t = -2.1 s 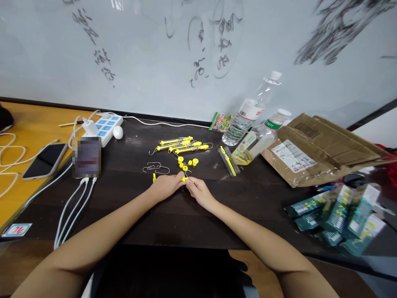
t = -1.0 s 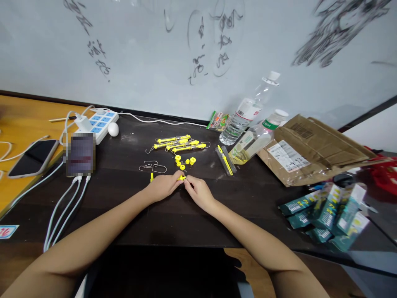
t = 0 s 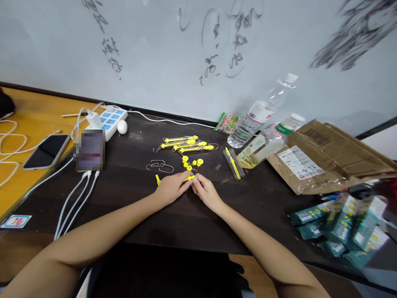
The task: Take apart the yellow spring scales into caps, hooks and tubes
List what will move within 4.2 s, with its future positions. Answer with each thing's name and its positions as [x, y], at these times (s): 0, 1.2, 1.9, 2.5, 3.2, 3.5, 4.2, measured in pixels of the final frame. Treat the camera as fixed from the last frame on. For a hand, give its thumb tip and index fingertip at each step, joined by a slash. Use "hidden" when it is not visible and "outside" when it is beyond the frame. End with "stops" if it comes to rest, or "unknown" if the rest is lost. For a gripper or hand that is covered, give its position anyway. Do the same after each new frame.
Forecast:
yellow plunger rod with collar: [174, 180] [173, 175] [176, 170] [182, 191] [184, 176] hidden hidden
yellow adjusting screw: [190, 177] [191, 175] [172, 200] [199, 174] [197, 182] [193, 178] [192, 182]
left hand: [191, 181]/[191, 178] [187, 178]/[187, 177] [175, 157]/[179, 172] [185, 170]/[184, 172] [187, 177]/[190, 177] [189, 178]/[186, 185] [189, 183]/[188, 186]
right hand: [193, 179]/[194, 188] [196, 175]/[191, 187] [180, 200]/[178, 194] [197, 176]/[192, 176] [192, 182]/[195, 186] [196, 179]/[193, 181] [194, 181]/[193, 187]

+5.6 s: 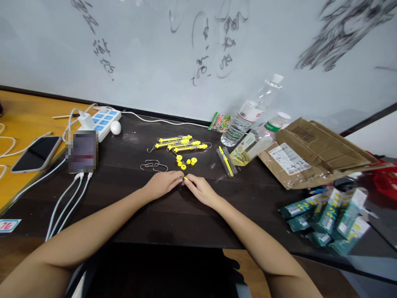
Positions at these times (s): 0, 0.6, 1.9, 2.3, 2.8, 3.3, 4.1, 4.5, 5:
yellow adjusting screw: [185, 178] hidden hidden [201, 173] [189, 169] [189, 169] hidden hidden hidden
yellow plunger rod with spring: [228, 166] [228, 166] [228, 166] [228, 166] [228, 166] [225, 160] [184, 182] [184, 199] [165, 193]
yellow adjusting screw: [221, 150] [221, 150] [221, 150] [221, 150] [221, 150] [220, 151] [186, 171] [190, 176] [189, 177]
left hand: [181, 180]/[183, 181] [180, 181]/[181, 182] [181, 180]/[181, 182] [181, 180]/[183, 180] [181, 181]/[183, 174] [181, 182]/[183, 176] [179, 171]/[181, 171] [183, 179]/[182, 181] [184, 179]/[184, 180]
right hand: [185, 181]/[185, 187] [186, 181]/[185, 183] [187, 177]/[185, 183] [195, 170]/[191, 170] [207, 165]/[204, 161] [224, 162]/[229, 165] [184, 184]/[187, 188] [188, 179]/[187, 170] [190, 179]/[184, 174]

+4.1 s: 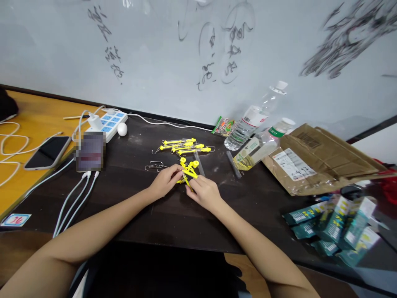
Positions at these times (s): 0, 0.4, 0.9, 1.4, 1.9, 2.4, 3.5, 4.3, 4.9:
yellow plunger rod with collar: [180, 181] [180, 181] [180, 181] [180, 181] [180, 181] [180, 181] [180, 181] [174, 181] [180, 171]
yellow plunger rod with spring: [188, 184] [189, 200] [171, 193] [165, 175] [166, 176] [167, 175] [216, 161] [222, 165] [228, 168]
yellow adjusting screw: [190, 173] [194, 178] [193, 179] [192, 183] [196, 174] [190, 174] stops
clear gray scale tube: [199, 164] [199, 164] [199, 164] [199, 164] [199, 164] [200, 165] [223, 158] [226, 160] [230, 162]
metal hook: hidden hidden hidden hidden hidden hidden hidden [170, 193] [184, 187]
left hand: [183, 173]/[185, 173] [187, 181]/[186, 183] [188, 181]/[188, 182] [186, 183]/[188, 182] [183, 183]/[184, 180] [184, 177]/[184, 177] [183, 175]/[181, 174] [181, 171]/[180, 169] [183, 169]/[178, 164]
right hand: [188, 186]/[190, 190] [192, 181]/[191, 172] [194, 182]/[188, 176] [193, 185]/[196, 189] [196, 177]/[197, 181] [202, 174]/[202, 171] [215, 166]/[217, 169] [218, 163]/[220, 166] [187, 183]/[185, 188]

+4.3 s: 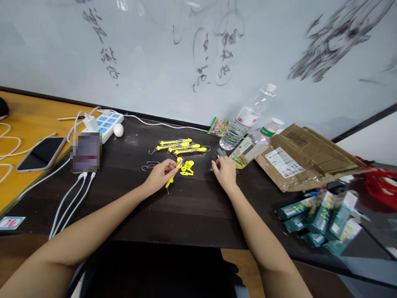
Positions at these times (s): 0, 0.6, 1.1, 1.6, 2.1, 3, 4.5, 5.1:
yellow plunger rod with collar: [171, 180] [176, 170] [182, 168] [180, 177] [181, 177] [180, 179] [185, 192] [181, 180]
metal hook: [167, 192] [181, 185] [175, 192] [168, 199] hidden hidden [167, 171] [155, 173]
left hand: [178, 170]/[177, 169] [180, 168]/[174, 163] [178, 167]/[173, 165] [181, 184]/[189, 171] [183, 180]/[189, 179] [182, 182]/[182, 172] [183, 194]/[185, 194] [184, 177]/[184, 171]
right hand: [213, 162]/[215, 165] [183, 182]/[182, 187] [193, 171]/[194, 174] [191, 175]/[191, 180] [187, 184]/[187, 181] [186, 182]/[187, 190] [170, 172]/[176, 176] [188, 182]/[183, 170]

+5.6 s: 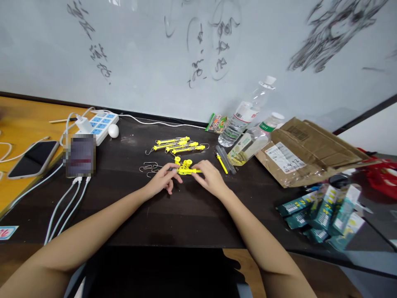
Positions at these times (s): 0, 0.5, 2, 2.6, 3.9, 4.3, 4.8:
yellow plunger rod with collar: [191, 171] [217, 158] [204, 159] [206, 154] [210, 161] stops
yellow spring scale with hook: [188, 149] [188, 149] [162, 188] [168, 186] [161, 185] stops
left hand: [178, 170]/[180, 168] [180, 175]/[182, 171] [186, 196]/[196, 192] [183, 186]/[191, 175] [178, 185]/[180, 177] [183, 186]/[177, 180] [183, 187]/[177, 183]
right hand: [195, 172]/[194, 169] [216, 162]/[220, 160] [184, 182]/[182, 179] [205, 163]/[204, 163] [196, 167]/[194, 177] [184, 177]/[188, 188] [184, 179]/[188, 188]

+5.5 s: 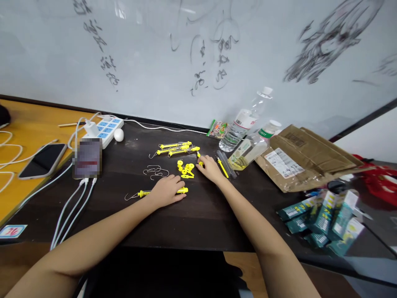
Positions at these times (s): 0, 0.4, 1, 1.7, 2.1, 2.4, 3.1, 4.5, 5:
yellow plunger rod with collar: [200, 159] [196, 169] [185, 179] [180, 174] [175, 165] [180, 171] [164, 154] [211, 150] [215, 160]
left hand: [186, 195]/[181, 190] [187, 187]/[188, 179] [180, 185]/[175, 186] [179, 179]/[177, 178] [171, 169]/[173, 167] [176, 175]/[178, 174] [163, 158]/[165, 158] [184, 192]/[186, 185] [184, 197]/[182, 194]
right hand: [198, 164]/[197, 165] [201, 170]/[201, 169] [206, 164]/[208, 168] [194, 175]/[197, 172] [199, 170]/[200, 170] [200, 166]/[202, 170] [197, 174]/[196, 173] [215, 162]/[214, 167] [213, 163]/[216, 170]

